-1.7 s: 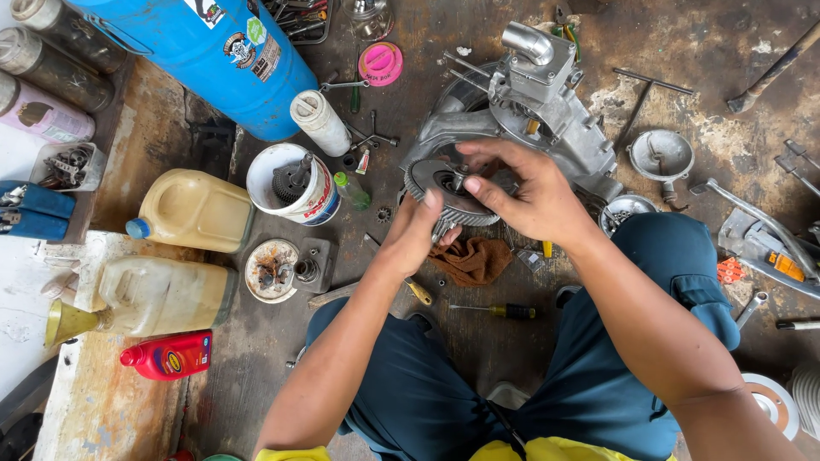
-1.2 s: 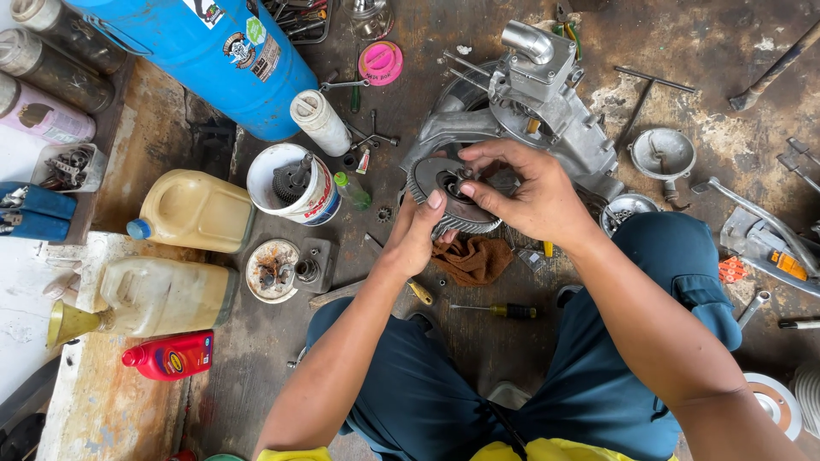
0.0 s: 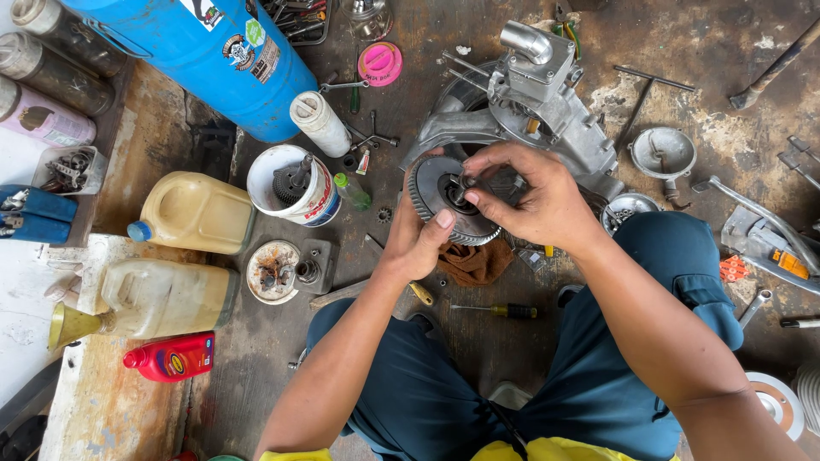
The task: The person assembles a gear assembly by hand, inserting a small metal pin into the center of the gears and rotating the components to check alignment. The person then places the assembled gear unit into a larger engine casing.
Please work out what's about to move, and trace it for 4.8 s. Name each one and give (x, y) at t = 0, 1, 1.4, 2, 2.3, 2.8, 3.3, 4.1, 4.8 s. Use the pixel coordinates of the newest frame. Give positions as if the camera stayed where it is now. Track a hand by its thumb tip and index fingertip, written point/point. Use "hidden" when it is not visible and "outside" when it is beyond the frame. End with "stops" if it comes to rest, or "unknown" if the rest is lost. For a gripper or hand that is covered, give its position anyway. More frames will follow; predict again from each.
large metal gear assembly: (452, 199) (458, 212) (460, 215) (457, 215) (459, 215) (456, 214) (453, 215) stops
left hand: (447, 208)/(436, 148) (443, 213)/(457, 183) (449, 216)/(462, 193) (451, 202)/(457, 189) (455, 205)/(458, 195) (449, 203)/(451, 196) (442, 195)/(448, 198) (444, 198)/(451, 207) (434, 202)/(446, 197)
right hand: (473, 195)/(471, 167) (491, 206)/(483, 192) (495, 211)/(485, 202) (496, 212)/(482, 205) (498, 213)/(486, 201) (496, 208)/(479, 201) (494, 203)/(475, 201) (491, 208)/(478, 197) (494, 189)/(480, 183)

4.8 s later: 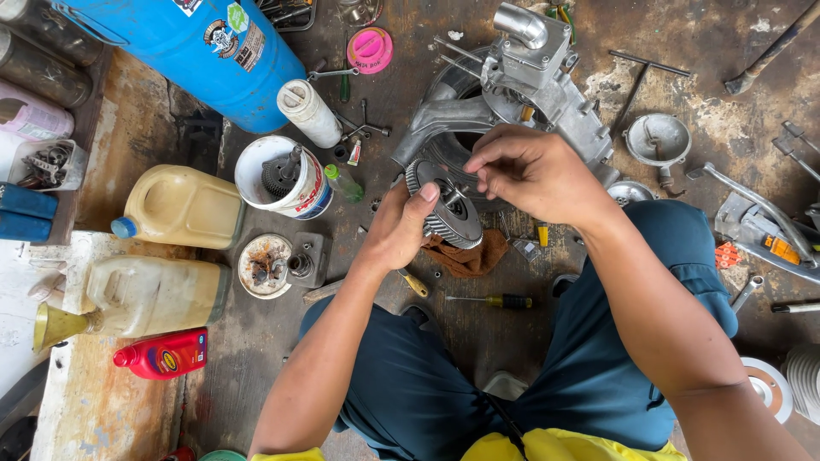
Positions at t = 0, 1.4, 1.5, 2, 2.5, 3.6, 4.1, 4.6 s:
left hand: (427, 194)/(440, 188) (443, 188)/(444, 199) (445, 190)/(444, 201) (449, 189)/(445, 195) (456, 196)/(447, 193) (443, 203)/(430, 205) (442, 205)/(427, 205) (447, 210)/(432, 203)
right hand: (489, 179)/(474, 173) (462, 205)/(467, 192) (461, 204)/(467, 191) (464, 203)/(470, 195) (467, 208)/(466, 198) (456, 222)/(448, 199) (459, 218)/(453, 198) (467, 227)/(460, 204)

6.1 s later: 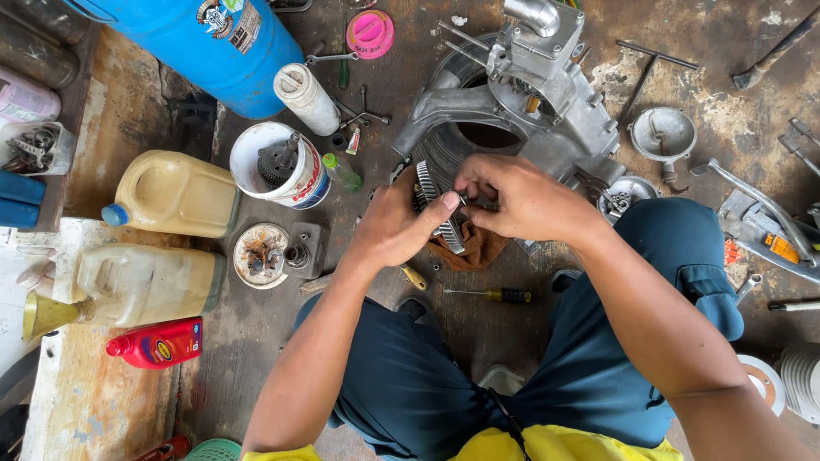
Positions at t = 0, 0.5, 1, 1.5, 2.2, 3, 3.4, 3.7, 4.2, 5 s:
left hand: (452, 189)/(433, 189) (451, 190)/(432, 187) (450, 189)/(434, 187) (452, 192)/(433, 189) (450, 191)/(435, 188) (446, 205)/(438, 194) (444, 212)/(447, 192) (448, 218)/(453, 188) (450, 230)/(451, 160) (441, 224)/(458, 164)
right hand: (470, 213)/(461, 188) (469, 210)/(460, 194) (475, 212)/(460, 189) (475, 209)/(463, 192) (470, 212)/(461, 193) (475, 213)/(463, 192) (477, 215)/(463, 201) (480, 223)/(475, 208) (479, 209)/(480, 205) (486, 227)/(461, 206)

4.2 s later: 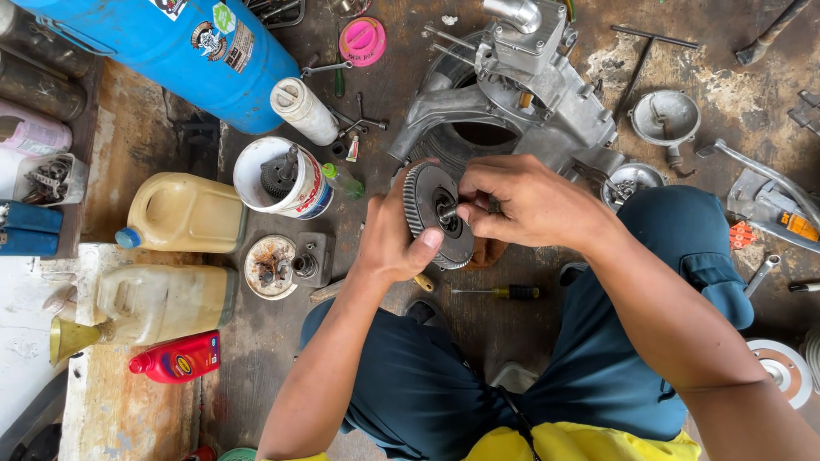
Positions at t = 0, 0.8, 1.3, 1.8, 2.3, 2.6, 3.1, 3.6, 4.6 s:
large metal gear assembly: (438, 214) (437, 219) (441, 220) (442, 215) (440, 215) (441, 215) (438, 216) (432, 214) (448, 183)
left hand: (438, 234)/(436, 162) (428, 229)/(444, 165) (436, 236)/(444, 166) (452, 247)/(429, 161) (453, 246)/(429, 159) (453, 247)/(430, 161) (447, 243)/(426, 162) (427, 230)/(429, 167) (412, 175)/(450, 143)
right hand: (468, 211)/(469, 206) (474, 228)/(447, 210) (476, 225)/(458, 195) (480, 226)/(469, 201) (478, 230)/(463, 197) (483, 223)/(470, 198) (484, 225)/(466, 200) (485, 187)/(459, 195) (564, 141)/(576, 162)

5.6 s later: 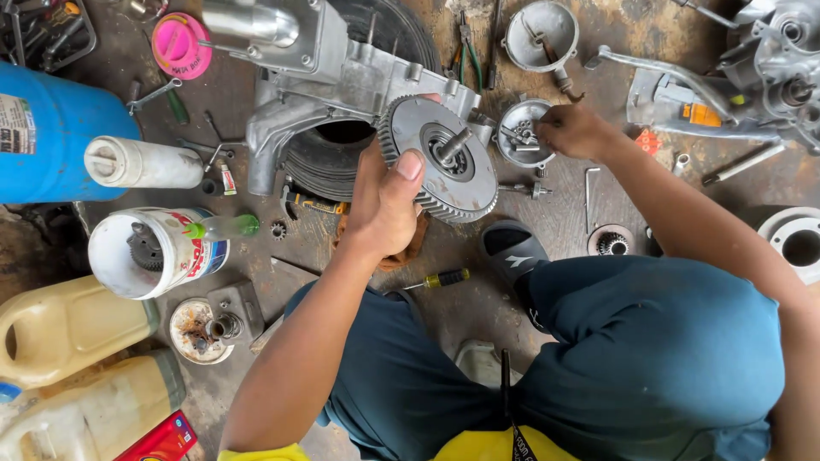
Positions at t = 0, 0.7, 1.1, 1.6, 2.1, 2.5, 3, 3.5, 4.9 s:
large metal gear assembly: (438, 158) (439, 151) (443, 148) (443, 145) (416, 157) (351, 202) (314, 235) (301, 235) (326, 191)
small metal pin: hidden hidden hidden hidden (460, 109) (365, 186) (324, 230) hidden hidden
left hand: (417, 150)/(445, 117) (422, 138)/(439, 121) (433, 133)/(444, 129) (433, 137)/(437, 109) (413, 159)/(414, 134) (345, 230)/(326, 133) (335, 284)/(268, 159) (355, 271)/(224, 193) (275, 199)/(270, 137)
right hand: (539, 132)/(538, 132) (532, 133)/(527, 128) (537, 118)/(529, 111) (538, 118)/(533, 113) (467, 104)/(461, 98) (392, 190)/(360, 176) (346, 224)/(326, 224) (334, 240)/(298, 213) (342, 146)/(360, 155)

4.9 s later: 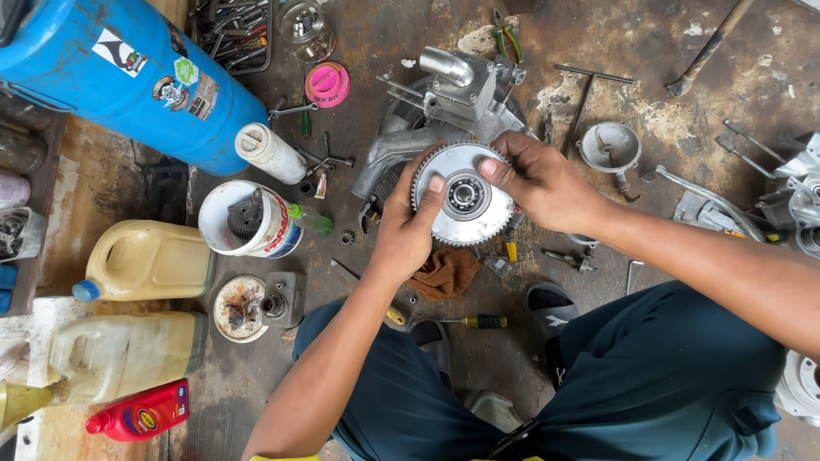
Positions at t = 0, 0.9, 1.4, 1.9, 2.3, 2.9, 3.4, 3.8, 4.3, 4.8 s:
large metal gear assembly: (464, 193) (467, 165) (532, 112) (557, 101) (568, 95) (610, 75) (618, 78) (605, 84) (580, 96) (551, 110)
aluminium engine casing with intake pipe: (448, 115) (448, 115) (448, 115) (457, 140) (472, 134) (471, 148) (449, 136) (440, 129) (446, 135) (448, 128)
left hand: (440, 180)/(439, 146) (419, 138)/(438, 134) (458, 64)/(492, 65) (471, 104)/(446, 120) (454, 50)/(445, 107) (464, 74)/(447, 104) (470, 74)/(442, 87) (422, 87)/(419, 90) (428, 89)/(425, 91) (454, 131)/(410, 87)
right hand: (490, 166)/(494, 180) (537, 157)/(496, 133) (528, 164)/(527, 123) (550, 154)/(561, 103) (559, 134)/(559, 113) (594, 113)/(583, 104) (596, 105)/(588, 112) (586, 106)/(589, 108) (567, 120)/(592, 98) (545, 137)/(571, 108)

